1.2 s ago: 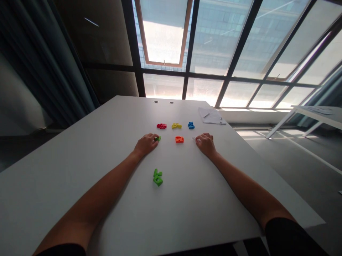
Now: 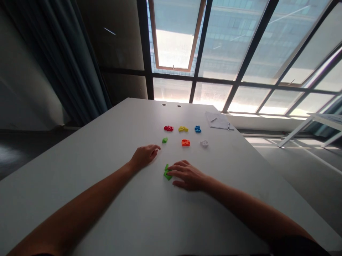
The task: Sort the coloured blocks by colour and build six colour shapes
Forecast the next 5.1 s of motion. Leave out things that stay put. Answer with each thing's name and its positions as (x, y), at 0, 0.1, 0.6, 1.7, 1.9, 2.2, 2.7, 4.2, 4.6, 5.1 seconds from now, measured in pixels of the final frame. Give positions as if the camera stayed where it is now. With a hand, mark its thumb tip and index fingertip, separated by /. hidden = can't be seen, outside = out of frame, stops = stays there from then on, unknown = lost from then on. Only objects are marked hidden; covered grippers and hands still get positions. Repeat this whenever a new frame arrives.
green block: (167, 169) (171, 161) (171, 162) (167, 143) (167, 143) (166, 142) (167, 143) (165, 142) (165, 144) (163, 143)
green block: (168, 176) (172, 167) (172, 168) (171, 167) (172, 166) (172, 166) (172, 166) (179, 160) (177, 158) (176, 152)
left hand: (156, 150)/(160, 148) (158, 153)/(161, 152) (168, 161)/(173, 159) (167, 145)/(165, 145) (166, 145)/(165, 143) (166, 144)/(168, 138) (167, 143)/(169, 141) (165, 144)/(168, 138) (165, 146)/(168, 141) (151, 150)/(154, 147)
right hand: (171, 184)/(164, 174) (174, 176)/(168, 165) (175, 172)/(170, 165) (176, 171)/(170, 166) (176, 171)/(170, 166) (176, 171)/(170, 166) (177, 170)/(171, 165) (182, 161)/(175, 155) (178, 165)/(173, 160) (178, 159)/(175, 154)

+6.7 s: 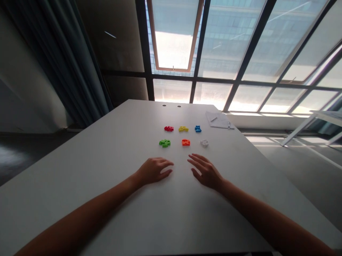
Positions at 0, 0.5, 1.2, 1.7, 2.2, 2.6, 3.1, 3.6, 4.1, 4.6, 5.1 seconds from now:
red blocks: (169, 129) (169, 129) (169, 129) (169, 129) (169, 129) (169, 129) (169, 129) (169, 129) (169, 129) (178, 135) (179, 136)
left hand: (171, 171)/(174, 165) (171, 184)/(175, 161) (171, 182)/(175, 162) (171, 183)/(175, 163) (172, 183)/(176, 163) (172, 182)/(175, 163) (171, 181)/(175, 163) (171, 172)/(174, 161) (178, 138)/(172, 127) (187, 131)/(180, 128) (197, 126)/(188, 124)
right hand: (192, 170)/(185, 161) (184, 185)/(181, 164) (184, 183)/(182, 165) (184, 185)/(182, 166) (186, 184)/(182, 167) (186, 184)/(182, 167) (185, 184)/(182, 167) (186, 184)/(182, 167) (186, 184)/(182, 168) (186, 183)/(182, 170) (185, 183)/(181, 171)

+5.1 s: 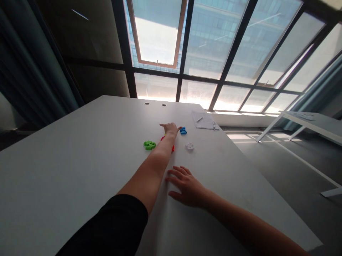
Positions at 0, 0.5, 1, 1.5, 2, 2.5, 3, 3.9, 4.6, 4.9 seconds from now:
red blocks: (163, 139) (102, 158) stops
yellow blocks: (169, 132) (169, 132) (167, 133) hidden hidden hidden (111, 146) stops
green block: (148, 145) (148, 145) (148, 145) (139, 149) (103, 155) (94, 157) (94, 157) (91, 158) (98, 153) (97, 153)
green block: (153, 145) (153, 145) (153, 145) (145, 143) (113, 148) hidden hidden hidden hidden hidden
orange blocks: (173, 149) (172, 148) (172, 148) (171, 148) (170, 149) (138, 155) stops
orange T-shaped block: hidden hidden hidden (154, 155) (124, 160) (108, 168) stops
white blocks: (190, 147) (190, 147) hidden hidden hidden (120, 164) (92, 173) stops
blue block: (183, 131) (183, 132) (182, 132) (165, 133) (138, 138) (132, 142) (124, 147) stops
left hand: (183, 127)/(173, 125) (198, 135)/(191, 134) (188, 141)/(188, 136) (171, 142)/(170, 136) (144, 145)/(146, 139) (137, 143)/(141, 143) (133, 163)/(133, 145) (130, 156)/(128, 147) (130, 155)/(127, 145) (130, 155)/(125, 144)
right hand: (169, 195)/(165, 181) (170, 196)/(165, 181) (171, 194)/(166, 179) (172, 192)/(166, 179) (171, 166)/(171, 148) (130, 168)/(138, 144) (168, 173)/(169, 156) (183, 162)/(185, 153) stops

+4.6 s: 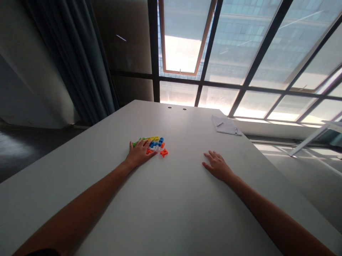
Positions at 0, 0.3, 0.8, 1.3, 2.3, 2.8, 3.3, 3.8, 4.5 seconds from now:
yellow blocks: (153, 139) (153, 139) (153, 139) (153, 139) (153, 139) (153, 139) (153, 139) (151, 138) (175, 150)
orange blocks: (164, 152) (164, 152) (165, 151) (161, 147) (155, 145) (155, 145) (155, 145) (154, 146) (178, 163)
orange T-shaped block: (148, 154) (148, 154) (148, 154) (148, 154) (148, 154) (148, 154) (148, 154) (146, 154) (164, 175)
blue block: (161, 140) (161, 140) (161, 140) (161, 140) (161, 140) (161, 140) (161, 140) (157, 138) (181, 153)
left hand: (156, 150)/(153, 141) (155, 150)/(151, 140) (170, 154)/(169, 142) (164, 149)/(166, 143) (184, 178)/(184, 157) (185, 176)/(182, 156) (183, 172)/(182, 157) (156, 144)/(153, 136) (177, 165)/(179, 152)
right hand: (203, 163)/(204, 154) (203, 163)/(204, 154) (202, 163)/(204, 155) (202, 163)/(203, 154) (194, 169)/(193, 154) (191, 173)/(192, 157) stops

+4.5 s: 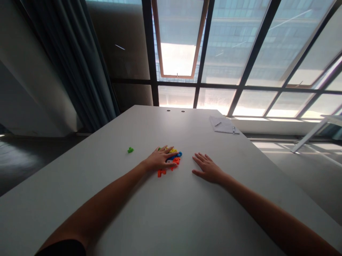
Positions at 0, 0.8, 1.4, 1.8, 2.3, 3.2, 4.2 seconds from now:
yellow blocks: (172, 150) (184, 157) stops
orange blocks: (176, 163) (190, 172) stops
orange T-shaped block: (161, 173) (170, 186) stops
blue block: (180, 154) (188, 160) (192, 162) (196, 157) (200, 140) (205, 137) (206, 136)
right hand: (191, 172)/(191, 157) (191, 171)/(190, 157) (193, 169)/(189, 159) (198, 163)/(194, 158) (200, 147)/(200, 142) (201, 143)/(203, 138) (188, 160)/(187, 147)

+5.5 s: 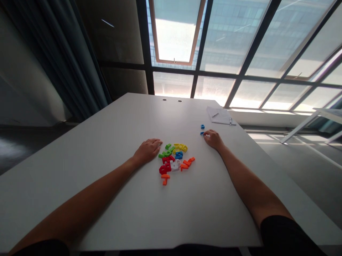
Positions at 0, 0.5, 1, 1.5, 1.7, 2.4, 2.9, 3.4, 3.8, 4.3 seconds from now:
blue block: (203, 134) (198, 128) (200, 128) stops
blue block: (179, 154) (179, 154) (179, 154) (179, 154) (179, 154) (196, 141) (205, 132) (204, 129) stops
small yellow block: hidden hidden (184, 149) (184, 149) (184, 149) (195, 137) (198, 134) (198, 134) (198, 134) (187, 127)
right hand: (205, 136)/(203, 135) (199, 134)/(198, 130) (200, 133)/(200, 128) (196, 137)/(194, 135) (186, 151)/(181, 149) (196, 140)/(196, 142) (208, 134)/(204, 130) (206, 132)/(203, 127) (202, 133)/(199, 132) (184, 136)/(185, 131)

